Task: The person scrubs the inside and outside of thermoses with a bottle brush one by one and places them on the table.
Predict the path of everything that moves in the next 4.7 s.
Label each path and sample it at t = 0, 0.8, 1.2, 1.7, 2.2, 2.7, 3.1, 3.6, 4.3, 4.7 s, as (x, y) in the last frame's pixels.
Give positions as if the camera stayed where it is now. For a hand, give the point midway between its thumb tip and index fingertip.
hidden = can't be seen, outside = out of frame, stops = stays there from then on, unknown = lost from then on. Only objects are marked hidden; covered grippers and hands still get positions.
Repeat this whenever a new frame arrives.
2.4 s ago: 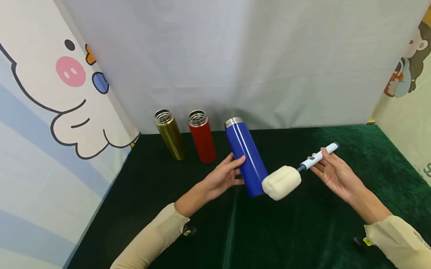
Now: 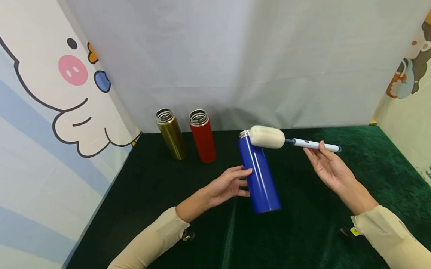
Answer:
blue thermos: (259, 173) (260, 173) (252, 164) (255, 167) (253, 166) (252, 166) (258, 176) (249, 163) (253, 166) (257, 170)
bottle brush with white sponge head: (294, 142) (295, 141) (301, 161) (297, 158) (294, 150) (297, 158) (296, 141) (302, 168) (298, 158) (295, 154)
left hand: (248, 165) (249, 167) (243, 157) (246, 161) (244, 162) (244, 160) (248, 168) (242, 158) (244, 159) (248, 162)
right hand: (310, 141) (311, 142) (313, 148) (308, 146) (309, 146) (309, 146) (312, 142) (310, 152) (311, 149) (309, 146)

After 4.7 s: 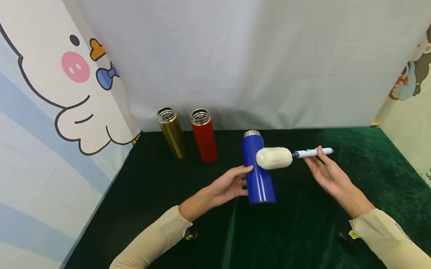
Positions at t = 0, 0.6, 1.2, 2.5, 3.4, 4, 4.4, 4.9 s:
bottle brush with white sponge head: (296, 155) (298, 157) (294, 143) (296, 146) (293, 142) (296, 156) (299, 170) (290, 138)
right hand: (310, 147) (310, 150) (307, 145) (310, 149) (306, 142) (310, 150) (302, 148) (305, 139)

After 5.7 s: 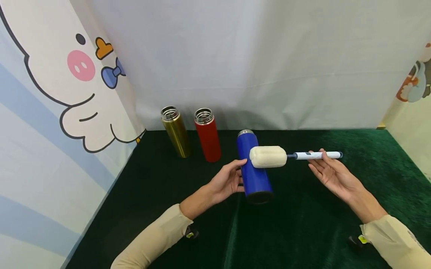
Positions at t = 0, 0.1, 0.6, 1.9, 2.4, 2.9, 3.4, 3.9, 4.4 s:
blue thermos: (255, 170) (254, 170) (258, 171) (254, 159) (257, 164) (257, 162) (258, 163) (254, 155) (254, 153)
bottle brush with white sponge head: (296, 156) (296, 156) (297, 139) (299, 160) (294, 145) (294, 149) (301, 153) (317, 167) (322, 168)
left hand: (244, 158) (244, 158) (249, 164) (247, 156) (247, 156) (248, 154) (249, 155) (247, 150) (245, 148)
right hand: (313, 151) (313, 151) (317, 142) (312, 147) (309, 144) (310, 146) (316, 149) (335, 152) (340, 151)

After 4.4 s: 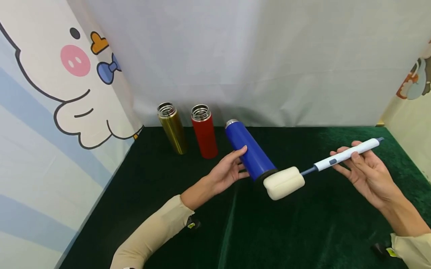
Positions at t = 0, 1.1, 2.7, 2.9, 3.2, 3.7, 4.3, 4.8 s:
blue thermos: (251, 151) (247, 157) (253, 121) stops
red thermos: (205, 132) (205, 132) (205, 132) (205, 132) (205, 132) (205, 133) (224, 144) (255, 165)
bottle brush with white sponge head: (319, 166) (318, 172) (336, 156) (334, 155) (336, 155) (334, 158) (339, 159) (320, 128)
left hand: (242, 146) (242, 149) (249, 125) (244, 128) (226, 143) (199, 139) (222, 146) (250, 165)
right hand: (337, 149) (333, 155) (343, 154) (343, 155) (345, 155) (343, 155) (348, 157) (336, 124)

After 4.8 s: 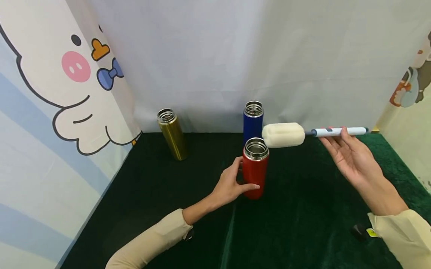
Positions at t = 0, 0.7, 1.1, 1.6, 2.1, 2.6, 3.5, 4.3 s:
bottle brush with white sponge head: (317, 133) (263, 114) (253, 139) (270, 149) (275, 157) (276, 159) stops
left hand: (249, 169) (250, 170) (250, 171) (247, 173) (240, 173) stops
right hand: (332, 129) (257, 88) (243, 140) (268, 137) (281, 145) (283, 148) (289, 146) (297, 144)

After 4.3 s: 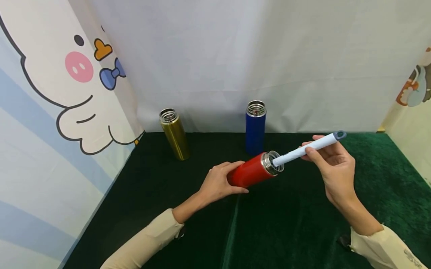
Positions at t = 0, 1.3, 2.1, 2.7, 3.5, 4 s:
bottle brush with white sponge head: (281, 160) (287, 159) (290, 157) (283, 163) stops
right hand: (300, 145) (312, 141) (315, 141) (296, 152) (291, 155) (300, 149)

